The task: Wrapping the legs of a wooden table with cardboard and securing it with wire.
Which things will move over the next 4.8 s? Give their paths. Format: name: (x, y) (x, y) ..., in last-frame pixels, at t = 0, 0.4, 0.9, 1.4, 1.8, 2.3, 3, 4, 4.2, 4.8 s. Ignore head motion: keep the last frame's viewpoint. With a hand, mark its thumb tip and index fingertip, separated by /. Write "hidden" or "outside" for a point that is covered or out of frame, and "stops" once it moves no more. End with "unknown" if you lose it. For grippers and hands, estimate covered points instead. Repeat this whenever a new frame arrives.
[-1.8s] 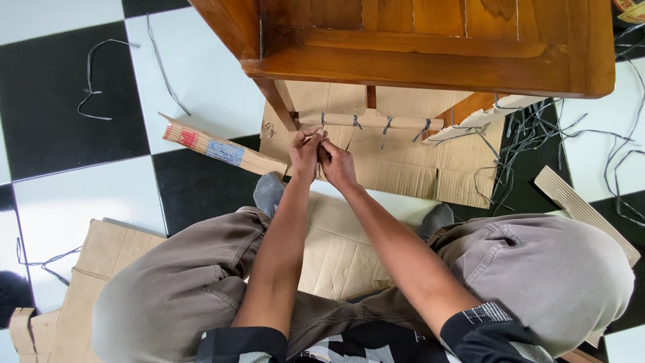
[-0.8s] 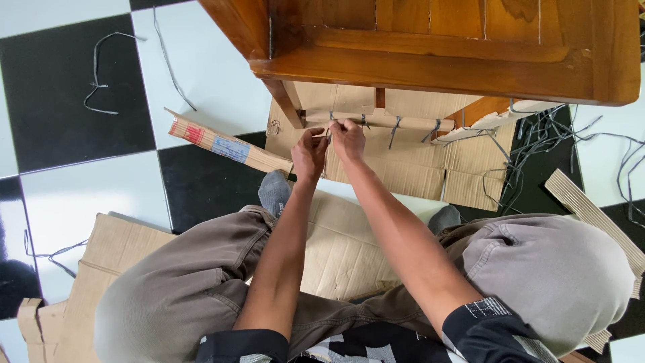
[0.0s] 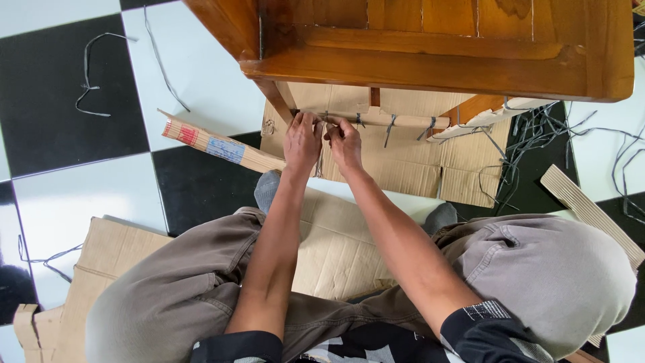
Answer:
left hand: (321, 124)/(318, 123) (328, 123)/(324, 121) (322, 122)/(329, 118) (323, 121)/(325, 118) (323, 123)/(324, 119) (317, 120)/(321, 115) (325, 118)/(323, 116) (322, 109)/(321, 108) stops

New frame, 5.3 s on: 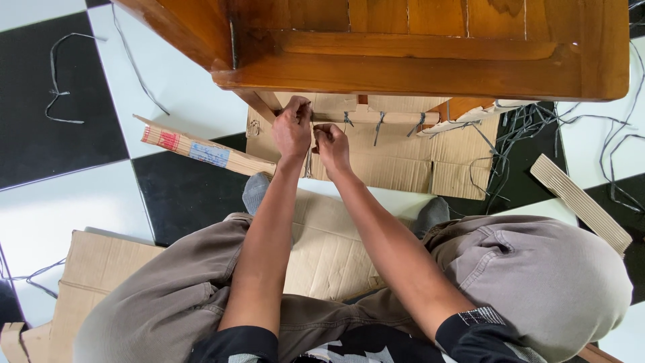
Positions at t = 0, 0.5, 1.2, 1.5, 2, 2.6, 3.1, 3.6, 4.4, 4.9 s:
left hand: (310, 108)/(308, 107) (318, 115)/(316, 115) (314, 115)/(317, 112) (313, 118)/(313, 115) stops
right hand: (316, 131)/(313, 128) (320, 116)/(318, 112) (320, 118)/(319, 115) (319, 118)/(319, 116) (318, 116)/(324, 113) (318, 118)/(317, 115) (320, 118)/(320, 116) (319, 119)/(319, 116) (317, 121)/(317, 119) (317, 133)/(321, 133)

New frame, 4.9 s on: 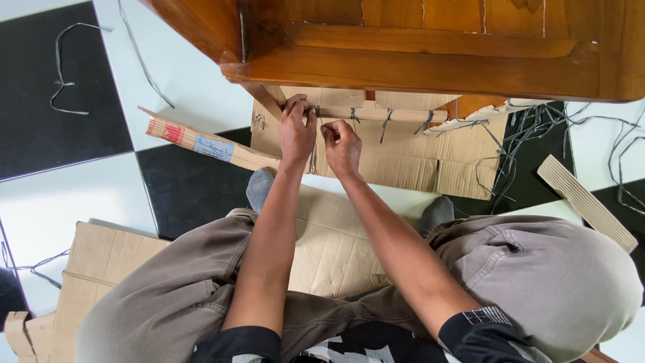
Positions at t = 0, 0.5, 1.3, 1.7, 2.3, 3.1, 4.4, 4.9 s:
varnished wooden table: (416, 47) (416, 47) (416, 47) (416, 47) (412, 38) (406, 12) (409, 45) (409, 45)
cardboard strip with red and blue print: (211, 145) (211, 145) (211, 145) (211, 145) (211, 145) (211, 145) (211, 145) (251, 150)
short grey wire tie: (319, 115) (318, 118) (370, 117) stops
left hand: (312, 114)/(314, 110) (311, 112)/(314, 107) (303, 106)/(309, 102) (231, 89)/(248, 89) (210, 62)/(230, 54) (304, 43)/(274, 2) (312, 145)/(303, 134) (293, 149)/(288, 143)
right hand: (320, 129)/(324, 129) (319, 133)/(321, 134) (340, 121)/(336, 117) (444, 92)/(438, 91) (462, 84)/(495, 64) outside (368, 155)/(370, 153) (366, 159)/(367, 157)

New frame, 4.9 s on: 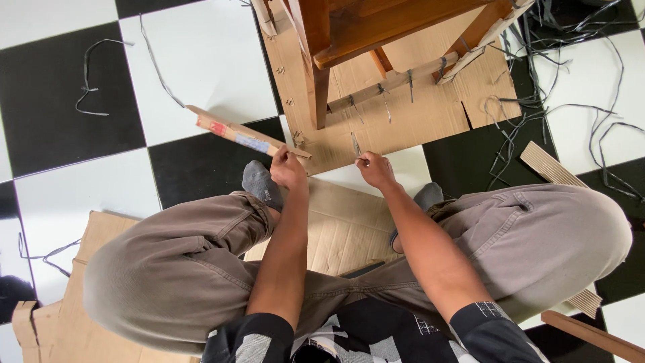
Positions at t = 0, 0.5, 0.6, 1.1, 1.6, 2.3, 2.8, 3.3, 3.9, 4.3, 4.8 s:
cardboard strip with red and blue print: (247, 137) (296, 114) (299, 117) (316, 121) (319, 95) (323, 91) (325, 90) (327, 96) (333, 105) (327, 107) (331, 117)
left hand: (288, 153)/(283, 147) (321, 170)/(321, 157) (323, 175)/(325, 163) (303, 154)/(303, 133) (323, 123)/(297, 91) (330, 97)/(301, 67) (335, 96)/(312, 74) (339, 106)/(315, 87) (349, 115)/(320, 90) (343, 118)/(310, 98) (349, 133)/(303, 111)
right hand: (357, 162)/(358, 161) (334, 142)/(340, 136) (326, 145)/(331, 131) (323, 146)/(329, 133) (334, 117)/(331, 120) (332, 119)/(336, 93) (349, 81)/(378, 50) (356, 95)/(378, 64) (352, 105)/(361, 81) (345, 107)/(343, 96) (356, 114)/(350, 109)

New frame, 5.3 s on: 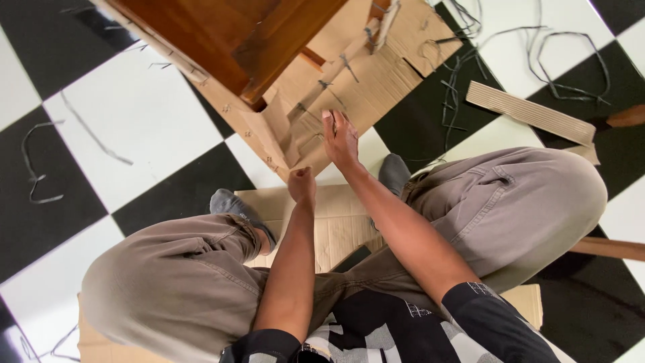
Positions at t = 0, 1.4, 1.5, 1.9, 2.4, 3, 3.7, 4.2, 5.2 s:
cardboard strip with red and blue print: (274, 133) (274, 133) (274, 133) (274, 133) (274, 133) (274, 133) (274, 133) (298, 122) (290, 117)
thin grey wire length: hidden (440, 140) (440, 140) (440, 140) (430, 137) (377, 140) (361, 130) (331, 97) (313, 104)
left hand: (310, 167)/(307, 173) (371, 161)/(366, 166) (370, 160)/(367, 166) (371, 168)/(365, 174) (374, 170)/(368, 177) (362, 140)/(365, 140) (350, 148)/(349, 145) (314, 125)/(302, 136) (307, 104)/(282, 96)
right hand: (325, 114)/(324, 118) (396, 156)/(394, 145) (389, 157)/(390, 148) (416, 160)/(423, 154) (410, 159)/(412, 151) (367, 162)/(365, 165) (350, 118)/(349, 120) (324, 95)/(318, 96) (315, 101)/(309, 98)

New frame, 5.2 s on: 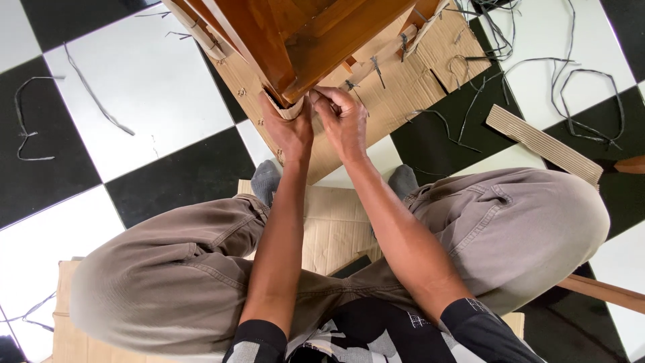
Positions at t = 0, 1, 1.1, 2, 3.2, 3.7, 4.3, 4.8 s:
thin grey wire length: (310, 97) hidden hidden (246, 118) (284, 133) (290, 131) (292, 133) (290, 126)
left hand: (308, 99)/(284, 88) (294, 129)/(278, 75) (284, 129)/(274, 72) (235, 113)/(242, 106) (286, 132)/(288, 139) (294, 132)/(295, 139) (306, 136)/(300, 130) (296, 123)/(299, 123)
right hand: (316, 97)/(310, 94) (274, 115)/(283, 100) (276, 116)/(282, 99) (277, 113)/(296, 98) (298, 133)/(296, 133) (307, 136)/(309, 144) (290, 122)/(292, 123) (299, 130)/(304, 133)

